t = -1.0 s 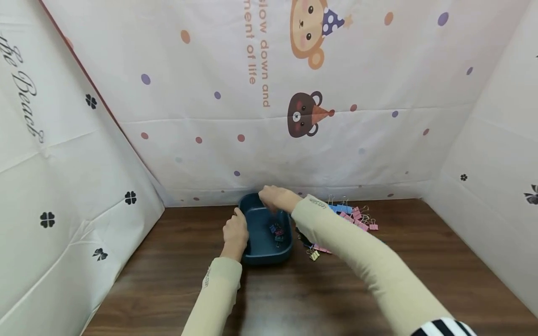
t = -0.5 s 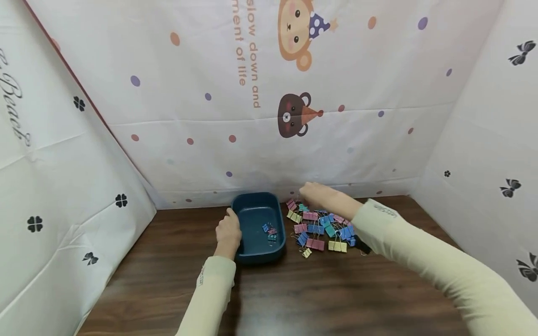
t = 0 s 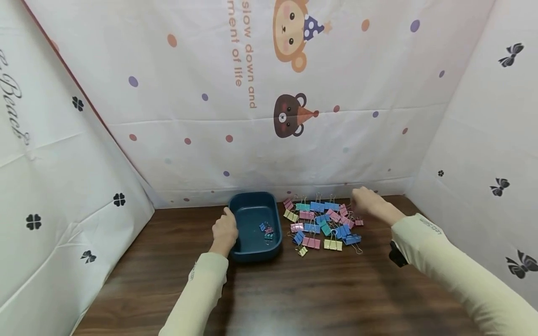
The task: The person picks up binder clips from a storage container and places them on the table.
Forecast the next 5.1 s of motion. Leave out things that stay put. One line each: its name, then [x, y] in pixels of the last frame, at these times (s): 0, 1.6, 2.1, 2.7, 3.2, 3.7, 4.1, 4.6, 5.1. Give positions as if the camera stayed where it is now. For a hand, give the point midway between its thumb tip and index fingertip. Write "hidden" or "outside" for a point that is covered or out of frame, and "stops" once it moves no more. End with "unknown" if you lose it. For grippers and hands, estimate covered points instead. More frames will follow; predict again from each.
right hand: [361, 215] [267, 211] [256, 221] [256, 222] [258, 227] [267, 214] [311, 199] [366, 236] [375, 245]

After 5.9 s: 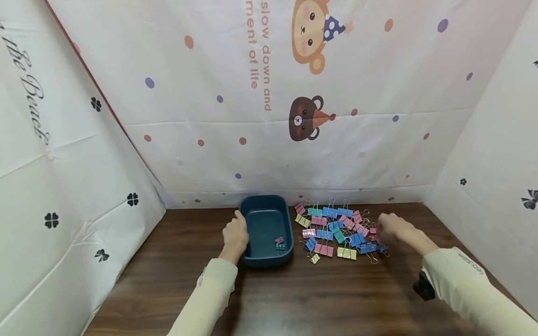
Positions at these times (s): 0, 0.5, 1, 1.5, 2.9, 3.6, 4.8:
small pink binder clip: [279, 240] [279, 240] [279, 240] hidden hidden hidden [367, 261]
right hand: [385, 242] [335, 216] [286, 218] [275, 237] [288, 214] [351, 228] [360, 249]

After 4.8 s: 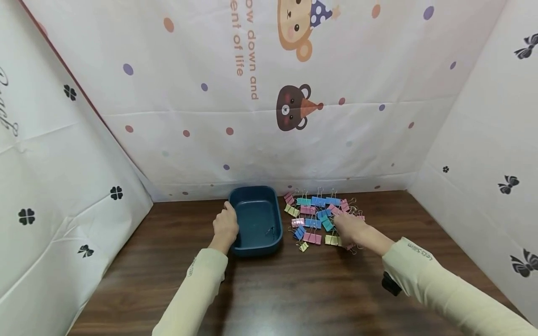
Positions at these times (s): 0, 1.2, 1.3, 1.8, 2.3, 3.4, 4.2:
right hand: [346, 238] [259, 223] [259, 223] [259, 221] [267, 230] unknown

